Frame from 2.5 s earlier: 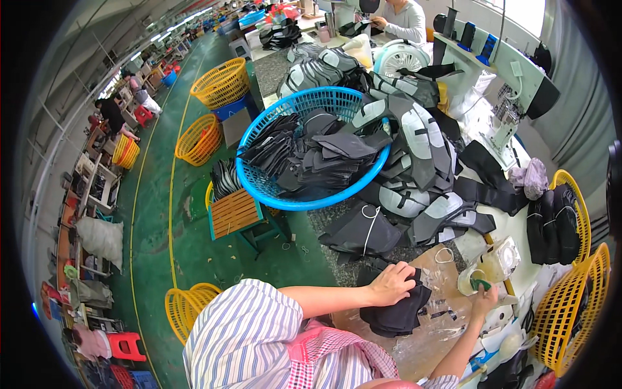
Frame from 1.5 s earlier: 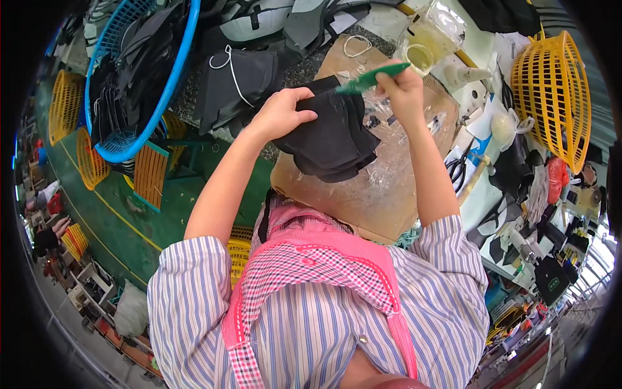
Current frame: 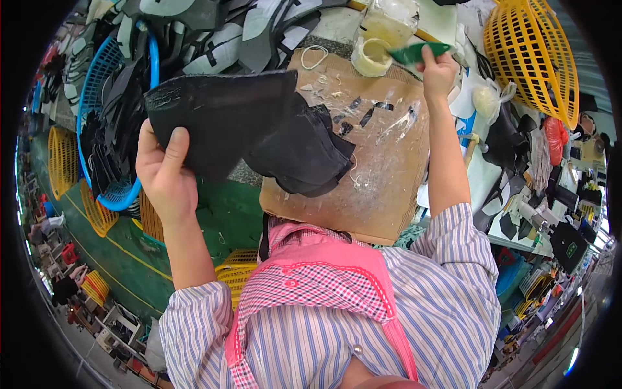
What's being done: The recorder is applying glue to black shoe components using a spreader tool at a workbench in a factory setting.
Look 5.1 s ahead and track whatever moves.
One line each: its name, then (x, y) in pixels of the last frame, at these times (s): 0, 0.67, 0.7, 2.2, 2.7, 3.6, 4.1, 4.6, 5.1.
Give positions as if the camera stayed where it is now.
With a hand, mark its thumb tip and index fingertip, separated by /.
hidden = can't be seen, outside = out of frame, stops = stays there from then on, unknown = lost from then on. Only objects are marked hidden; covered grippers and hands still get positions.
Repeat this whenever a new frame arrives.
green plastic glue spreader: (416, 53) (340, 120) (337, 117) (349, 115) (383, 59) (341, 115) (389, 54) (327, 86) (338, 139)
black shoe panel: (219, 117) (276, 139) (272, 139) (292, 134) (255, 59) (276, 72) stops
black shoe panel: (296, 151) (296, 151) (296, 151) (296, 151) (296, 151) (296, 151) (258, 97) (295, 135) (292, 140)
left hand: (197, 128)/(195, 107) (285, 173)/(291, 159) (285, 174)/(291, 160) (293, 165)/(302, 154) (243, 45)/(240, 37) (300, 157)/(287, 119) (224, 132)/(218, 136) (294, 173)/(298, 160) (296, 177)/(299, 164)
right hand: (417, 51)/(418, 53) (364, 96)/(363, 95) (351, 101)/(352, 100) (350, 125)/(350, 118) (399, 57)/(400, 58) (357, 118)/(352, 112) (394, 50)/(396, 49) (332, 92)/(333, 93) (339, 120)/(340, 119)

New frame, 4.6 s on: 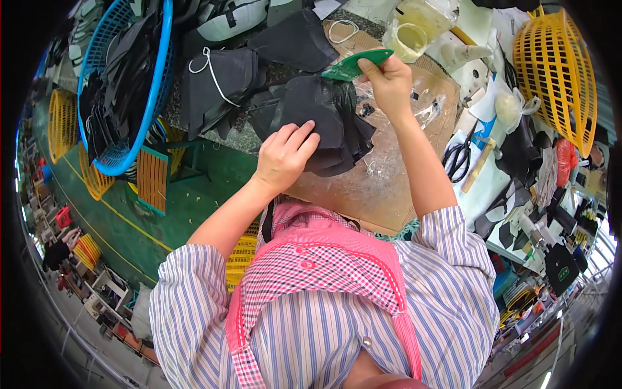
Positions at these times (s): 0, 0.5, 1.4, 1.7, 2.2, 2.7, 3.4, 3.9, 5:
green plastic glue spreader: (355, 65) (359, 122) (451, 49) (414, 54) (421, 69) (429, 86) (349, 93) (345, 83) (384, 91)
black shoe panel: (313, 112) (308, 116) (294, 57) (290, 40) stops
black shoe panel: (311, 130) (311, 130) (311, 130) (311, 130) (316, 135) (287, 130) (316, 132) (315, 133) (319, 117)
left hand: (307, 151)/(313, 138) (308, 156)/(313, 143) (315, 62)/(301, 53) (337, 141)/(327, 103) (326, 122)/(319, 117) (275, 112)/(261, 97) (305, 116)/(300, 99) (305, 117)/(300, 101) (317, 158)/(325, 144)
right hand: (359, 71)/(359, 73) (363, 102)/(364, 101) (463, 52)/(470, 57) (439, 50)/(434, 52) (445, 66)/(439, 67) (450, 88)/(449, 81) (352, 94)/(352, 91) (346, 85)/(349, 82) (392, 81)/(392, 74)

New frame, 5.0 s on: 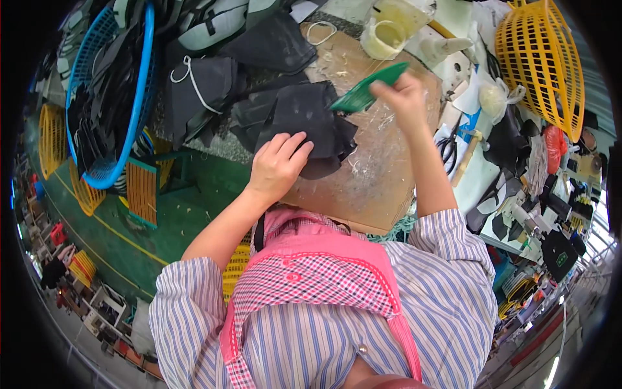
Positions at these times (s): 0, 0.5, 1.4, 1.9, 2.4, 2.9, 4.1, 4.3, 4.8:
green plastic glue spreader: (367, 89) (351, 101) (417, 74) (365, 144) (415, 62) (364, 94) (411, 85) (401, 40) (360, 98)
black shoe panel: (303, 119) (305, 118) (267, 42) (267, 42) (267, 42) (267, 42) (267, 42) hidden hidden
black shoe panel: hidden hidden (302, 137) (302, 137) (305, 136) (294, 126) (300, 114) (264, 49) (261, 31)
left hand: (302, 159)/(309, 145) (303, 162)/(309, 148) (298, 146)/(292, 111) (300, 145)/(288, 116) (293, 150)/(289, 134) (290, 150)/(296, 138) (279, 126)/(282, 118) (258, 48)/(263, 25) (296, 135)/(293, 95)
right hand: (375, 79)/(375, 73) (357, 112)/(363, 102) (425, 67)/(427, 68) (365, 149)/(366, 139) (415, 64)/(418, 62) (371, 94)/(370, 88) (421, 85)/(418, 83) (411, 38)/(416, 40) (367, 91)/(366, 83)

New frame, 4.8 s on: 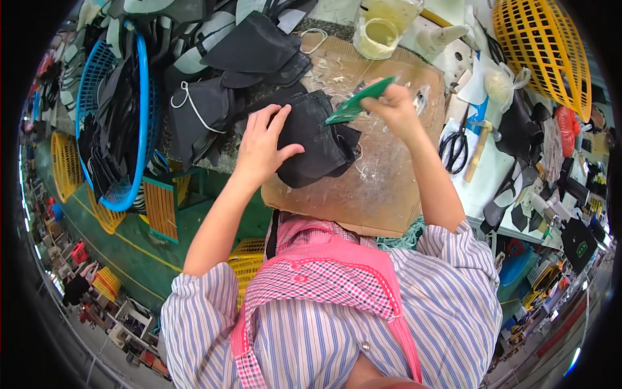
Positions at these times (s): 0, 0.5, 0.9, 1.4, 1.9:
green plastic glue spreader: (358, 102) (407, 56) (415, 49) (331, 106) (341, 50)
black shoe panel: (306, 144) (305, 145) (274, 106) (286, 120) (287, 121)
left hand: (298, 147)/(290, 108) (288, 145)/(293, 140) (263, 141)/(267, 132) (298, 154)/(301, 146) (300, 157)/(303, 148)
right hand: (364, 95)/(362, 87) (404, 61)/(405, 56) (420, 46)/(419, 45) (338, 106)/(338, 96) (343, 41)/(342, 44)

